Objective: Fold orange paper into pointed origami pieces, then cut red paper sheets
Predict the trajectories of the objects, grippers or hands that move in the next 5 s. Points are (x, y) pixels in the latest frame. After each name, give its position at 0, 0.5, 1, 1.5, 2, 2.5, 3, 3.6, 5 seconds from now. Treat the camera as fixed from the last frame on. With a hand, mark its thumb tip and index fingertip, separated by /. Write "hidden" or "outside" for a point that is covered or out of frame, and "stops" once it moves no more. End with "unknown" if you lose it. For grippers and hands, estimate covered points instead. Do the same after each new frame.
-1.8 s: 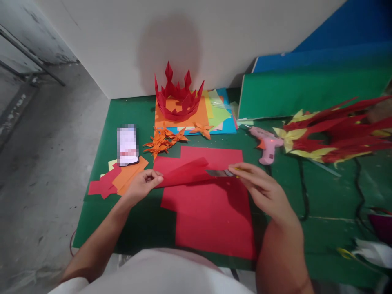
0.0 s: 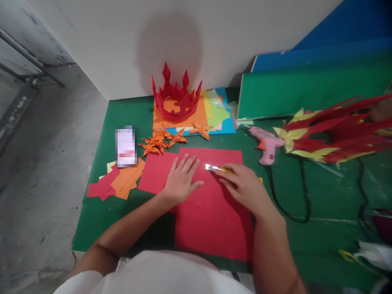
small red paper sheet: (173, 179) (172, 181) (172, 181) (172, 181) (174, 182) (174, 183) (175, 183) (181, 189) (188, 196)
yellow utility knife: (230, 172) (233, 173) (234, 172) (236, 171) (235, 174) (231, 171) (223, 166) (230, 172) (223, 171)
left hand: (202, 181)/(198, 161) (204, 188)/(200, 166) (204, 188)/(201, 166) (205, 190)/(202, 166) (200, 187)/(199, 167) (198, 186)/(192, 164) (198, 187)/(193, 165) (192, 185)/(188, 164) (192, 186)/(191, 167)
right hand: (224, 176)/(212, 170) (227, 176)/(214, 171) (232, 174)/(218, 171) (237, 174)/(222, 171) (235, 178)/(220, 175) (231, 175)/(216, 173) (221, 169)/(208, 168) (229, 174)/(216, 172) (220, 175)/(208, 173)

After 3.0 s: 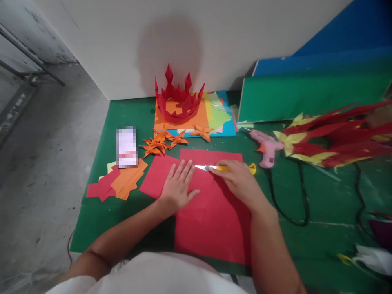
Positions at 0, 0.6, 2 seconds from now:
small red paper sheet: (176, 185) (182, 191) (189, 197)
yellow utility knife: (224, 168) (231, 174) (225, 174)
right hand: (222, 171)/(209, 170) (230, 177)/(217, 175) (221, 177)/(209, 175)

